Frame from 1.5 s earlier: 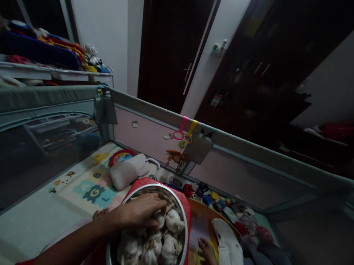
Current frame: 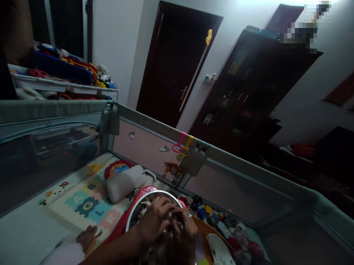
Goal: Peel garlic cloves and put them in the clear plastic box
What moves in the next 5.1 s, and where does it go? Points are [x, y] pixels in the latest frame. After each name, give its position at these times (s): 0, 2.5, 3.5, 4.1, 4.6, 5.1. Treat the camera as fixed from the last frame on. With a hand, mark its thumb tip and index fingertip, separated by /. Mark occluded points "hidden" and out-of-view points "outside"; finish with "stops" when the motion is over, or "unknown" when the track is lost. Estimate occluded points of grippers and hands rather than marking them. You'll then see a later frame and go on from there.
white garlic bulb: [174, 216] [176, 224] [170, 209] [171, 211] [169, 209] [168, 205]
left hand: [163, 221]/[177, 210] [151, 206]/[158, 193] [171, 213]/[175, 205] [174, 227]/[180, 205] [171, 211]/[173, 201] [170, 216]/[173, 198]
right hand: [173, 218]/[168, 216] [173, 222]/[168, 224] [177, 211]/[172, 209] [178, 213]/[173, 213] [178, 206]/[174, 214] [174, 208]/[169, 209]

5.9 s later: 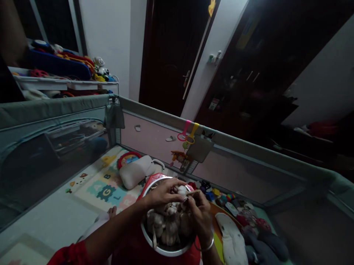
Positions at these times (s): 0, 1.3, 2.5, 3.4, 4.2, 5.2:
white garlic bulb: [182, 193] [177, 198] [177, 196] [179, 197] [185, 203] hidden
left hand: [184, 199]/[187, 186] [177, 202]/[183, 196] [176, 200]/[184, 190] [181, 201]/[189, 193] [189, 200]/[194, 186] [186, 195]/[186, 199]
right hand: [189, 195]/[186, 197] [181, 196]/[183, 202] [181, 198]/[178, 189] [184, 198]/[178, 193] [185, 198]/[179, 194] [181, 200]/[174, 204]

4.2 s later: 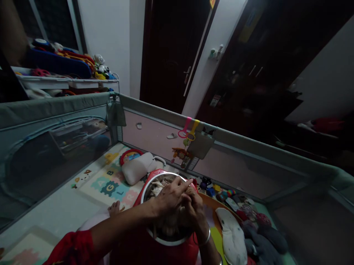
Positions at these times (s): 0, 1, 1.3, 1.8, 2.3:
white garlic bulb: [184, 197] hidden hidden [181, 187] hidden
left hand: [188, 194]/[193, 181] [185, 190]/[185, 193] [185, 185]/[186, 191] [182, 179]/[183, 187] [189, 192]/[183, 190]
right hand: [184, 192]/[179, 188] [180, 194]/[174, 198] [184, 196]/[176, 189] [183, 190]/[178, 188] unknown

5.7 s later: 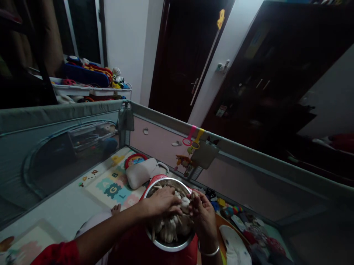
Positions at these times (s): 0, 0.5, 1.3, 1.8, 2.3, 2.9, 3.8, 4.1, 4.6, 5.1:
garlic clove: [192, 197] [179, 197] [176, 187] [174, 191] [174, 191] [177, 195] [174, 193] [176, 193] [173, 191] [175, 194]
left hand: [180, 209]/[184, 202] [179, 202]/[184, 196] [176, 191]/[177, 187] [171, 192]/[179, 186] [171, 194]/[182, 185] [169, 194]/[182, 187] [172, 194]/[181, 186] [175, 197]/[182, 186] [170, 195]/[179, 186] [171, 198]/[180, 191]
right hand: [195, 194]/[192, 191] [179, 195]/[179, 200] [177, 188]/[174, 185] [175, 193]/[173, 189] [177, 194]/[170, 190] [177, 195]/[172, 195] [175, 194]/[171, 192] [177, 194]/[174, 191] [176, 194]/[171, 192] [177, 193]/[173, 194]

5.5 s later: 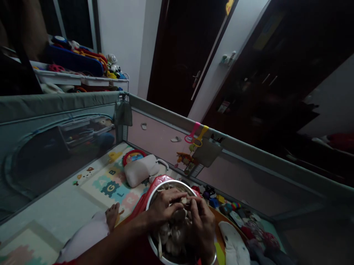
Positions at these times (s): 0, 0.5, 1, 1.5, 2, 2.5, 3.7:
garlic clove: [184, 201] [173, 191] [178, 193] [183, 198] [180, 189] [177, 186] [183, 196]
left hand: [182, 205]/[190, 196] [175, 192]/[181, 185] [176, 194]/[181, 186] [180, 200]/[189, 194] [182, 190]/[183, 185] [179, 190]/[178, 181] [182, 199]/[187, 189]
right hand: [194, 200]/[188, 202] [188, 200]/[183, 198] [182, 191]/[176, 191] [187, 196]/[183, 200] [189, 194]/[188, 201] [186, 193]/[180, 189] [186, 195]/[182, 199]

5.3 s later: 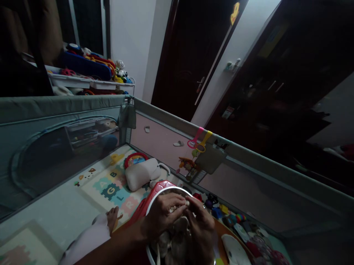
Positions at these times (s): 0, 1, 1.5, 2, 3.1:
left hand: [185, 206]/[190, 205] [182, 201]/[182, 210] [184, 205]/[186, 211] [182, 199]/[183, 206] [178, 206]/[185, 203]
right hand: [188, 207]/[187, 197] [186, 216]/[190, 205] [186, 213]/[186, 200] [185, 209]/[187, 198] [191, 210]/[191, 201]

